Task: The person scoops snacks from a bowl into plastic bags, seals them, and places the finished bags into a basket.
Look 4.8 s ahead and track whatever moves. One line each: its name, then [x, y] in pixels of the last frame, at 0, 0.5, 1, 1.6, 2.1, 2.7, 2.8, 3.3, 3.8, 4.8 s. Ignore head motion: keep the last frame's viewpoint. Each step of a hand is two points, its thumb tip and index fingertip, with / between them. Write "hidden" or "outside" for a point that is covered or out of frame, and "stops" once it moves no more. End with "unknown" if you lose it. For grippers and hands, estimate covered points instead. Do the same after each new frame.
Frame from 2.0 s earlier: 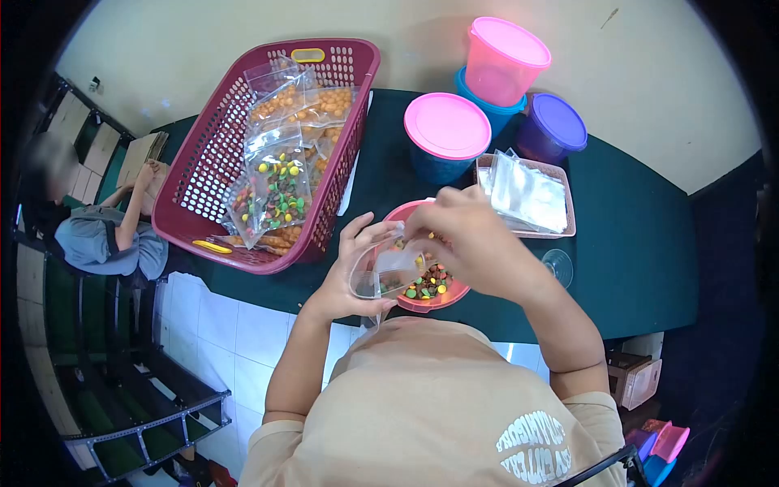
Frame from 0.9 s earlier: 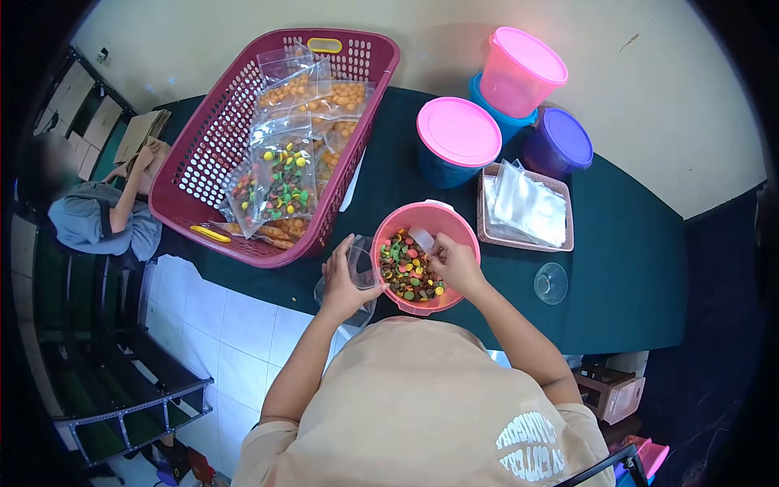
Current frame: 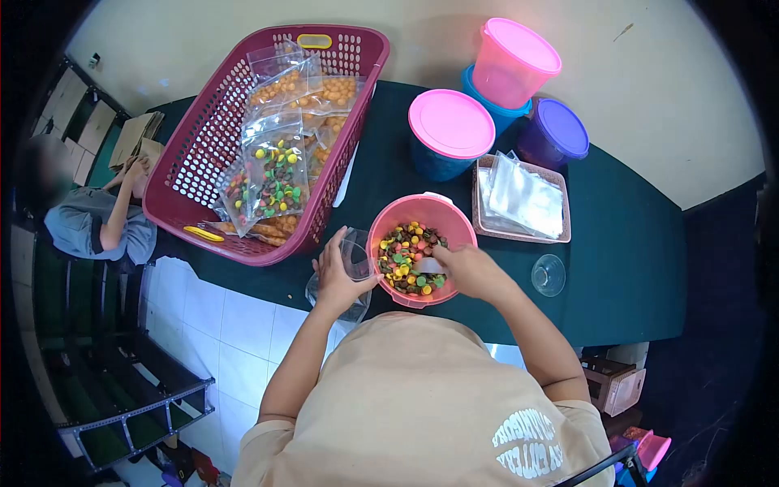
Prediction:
clear plastic zip bag: [351, 265] hidden hidden [349, 261] [369, 263] [376, 267] [377, 267] [384, 268] [377, 274] [346, 275]
translucent plastic scoop: [428, 265] [423, 276] [412, 275] [431, 250] [464, 245] [448, 250] [446, 250] [447, 251] [426, 240] [482, 213]
right hand: [450, 270]/[442, 258] [433, 284]/[435, 266] [426, 278]/[433, 267] [463, 249]/[472, 238] [506, 243]/[514, 238] [495, 242]/[503, 235] [494, 243]/[502, 236] [487, 240]/[498, 231] [481, 244]/[475, 230] [566, 192]/[580, 175]

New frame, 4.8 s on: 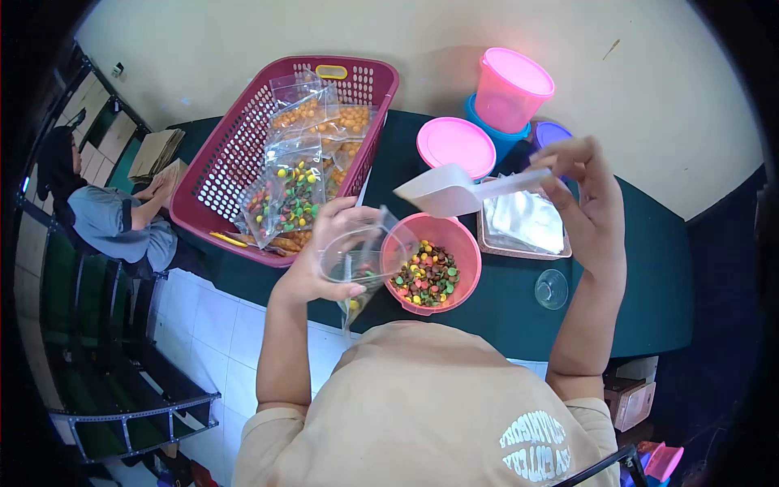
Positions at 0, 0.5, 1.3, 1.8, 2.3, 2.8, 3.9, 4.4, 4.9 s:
clear plastic zip bag: [362, 265] [361, 287] [359, 290] [360, 289] [374, 286] [385, 270] [346, 291] [319, 260] [337, 248]
translucent plastic scoop: [463, 191] [421, 256] [417, 273] [422, 271] [432, 247] [535, 213] [561, 299] stops
left hand: [358, 300]/[359, 199] [380, 307]/[370, 253] [375, 305]/[359, 256] [379, 306]/[359, 254] [393, 308]/[376, 253] [404, 298]/[364, 233] [298, 318]/[270, 223] [294, 287]/[278, 202] [315, 265]/[309, 186]
right hand: [539, 185]/[548, 170] [430, 264]/[437, 257] [432, 277]/[438, 267] [455, 257]/[462, 248] [478, 228]/[486, 221] [586, 229]/[589, 228] [462, 183]/[463, 166] [458, 187]/[458, 175] [464, 174]/[461, 169]

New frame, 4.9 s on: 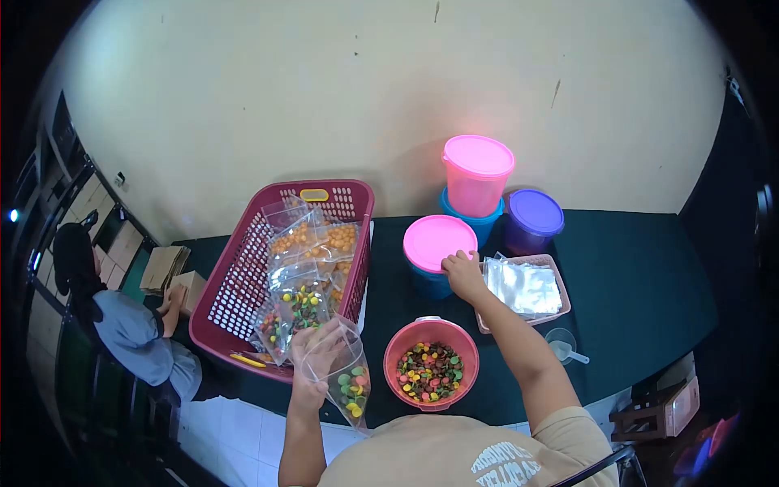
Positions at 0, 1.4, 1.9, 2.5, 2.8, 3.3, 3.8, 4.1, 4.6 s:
clear plastic zip bag: [340, 371] hidden [432, 393] [493, 371] [482, 374] [494, 383] [500, 395] [505, 393] [507, 387]
round pink lid: [439, 243] [430, 363] [428, 353] stops
right hand: [449, 272]/[445, 267] [452, 407]/[453, 397] [485, 385]/[466, 331] [526, 356]/[528, 341] [519, 358]/[520, 344] [529, 364]/[521, 350] [523, 373]/[520, 370] [517, 383]/[516, 376] [505, 383]/[506, 374]

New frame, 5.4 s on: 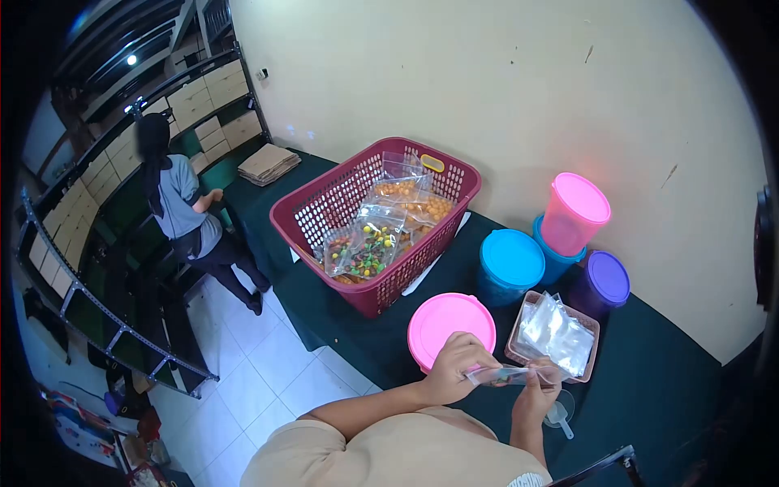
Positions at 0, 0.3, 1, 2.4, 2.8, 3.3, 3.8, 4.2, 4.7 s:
clear plastic zip bag: [509, 376] [505, 379] [518, 365] [507, 363] [472, 338] [554, 321] [469, 320] [441, 291] [382, 253]
left hand: [496, 374]/[495, 366] [479, 375]/[487, 365] [473, 347]/[472, 337] [480, 361]/[481, 353] [449, 298]/[454, 308] [433, 290]/[439, 282] [437, 335]/[443, 325] [382, 315]/[401, 304] [322, 250]/[344, 247]
right hand: [527, 371]/[529, 371] [544, 366]/[547, 365] [562, 361]/[556, 359] [529, 372]/[535, 368] [523, 368]/[544, 341] [542, 354]/[536, 344] [474, 367]/[465, 364] [443, 313]/[448, 293] [369, 265]/[384, 259]

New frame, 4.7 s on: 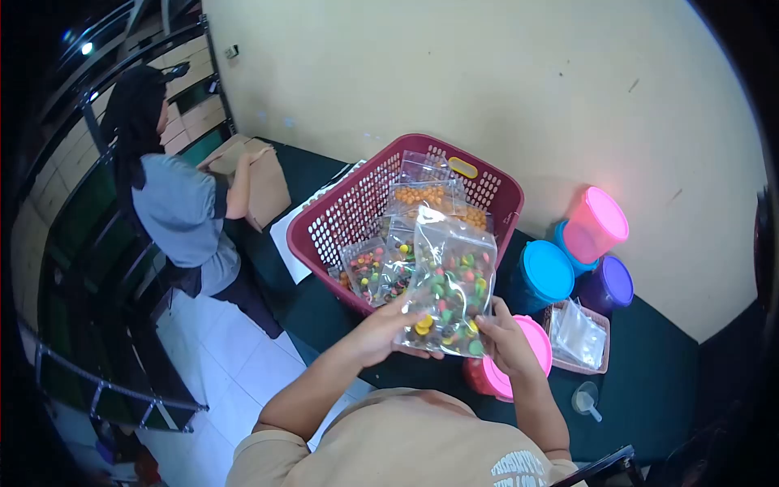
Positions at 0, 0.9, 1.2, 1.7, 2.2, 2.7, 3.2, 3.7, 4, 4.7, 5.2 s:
clear plastic zip bag: [449, 286] [412, 221] [399, 237] [377, 263] stops
round pink lid: [517, 353] [517, 353] [517, 353] [517, 353] [518, 355] [537, 335] [548, 268] stops
clear plastic zip bag: hidden hidden hidden hidden hidden hidden hidden [577, 333] [596, 324] [568, 365] [585, 365]
left hand: [424, 311]/[433, 295] [375, 242]/[376, 225] [365, 235]/[354, 211] [367, 235]/[363, 214] [349, 256]/[337, 244] [503, 357]/[507, 342] [514, 379]/[514, 365] [533, 375]/[536, 361] [533, 382]/[533, 363] [561, 377]/[559, 373] [573, 392]/[572, 381]
right hand: [477, 318]/[476, 302] [419, 260]/[430, 239] [407, 269]/[424, 245] [433, 281]/[440, 264] [495, 394]/[499, 381] [541, 376]/[548, 371] [560, 297]/[565, 287] [567, 349]/[566, 345] [608, 339]/[600, 335] [579, 384]/[585, 376] [568, 402]/[571, 392]

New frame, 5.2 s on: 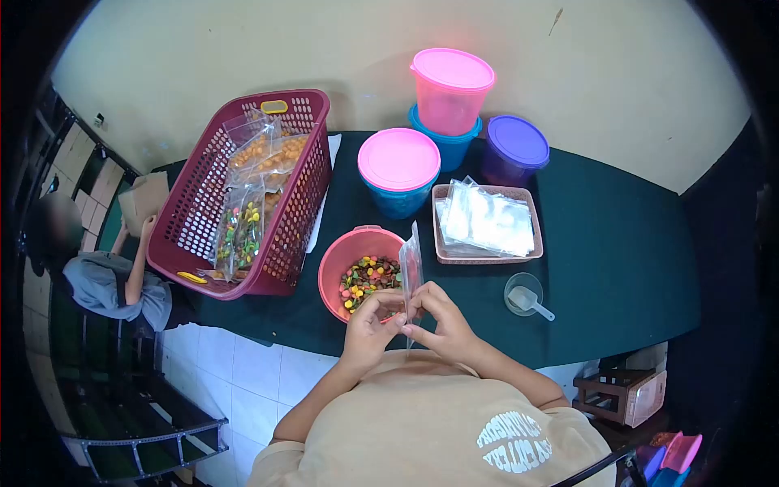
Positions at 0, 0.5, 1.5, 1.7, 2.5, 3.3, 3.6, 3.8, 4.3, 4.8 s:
translucent plastic scoop: [529, 302] [529, 302] [529, 302] [529, 302] [525, 298] [386, 270] [394, 270] [382, 292] [367, 274] [363, 289]
clear plastic zip bag: [410, 275] [413, 284] [420, 300] [423, 299] [290, 312] [308, 325] [311, 327] [305, 321] [303, 309] [305, 309]
left hand: [405, 317]/[404, 301] [405, 316]/[401, 311] [437, 368]/[442, 297] [444, 357]/[456, 302] [310, 346]/[244, 294] [328, 352]/[302, 294] [330, 351]/[306, 295] [321, 347]/[302, 292] [312, 337]/[311, 278] [314, 337]/[316, 277]
right hand: [403, 332]/[410, 316] [410, 332]/[410, 322] [453, 304]/[437, 291] [447, 301]/[433, 288] [537, 295]/[555, 280] [397, 281]/[401, 282] [395, 277]/[397, 276] [377, 292]/[386, 289] [371, 280]/[374, 275] [356, 298]/[356, 301]

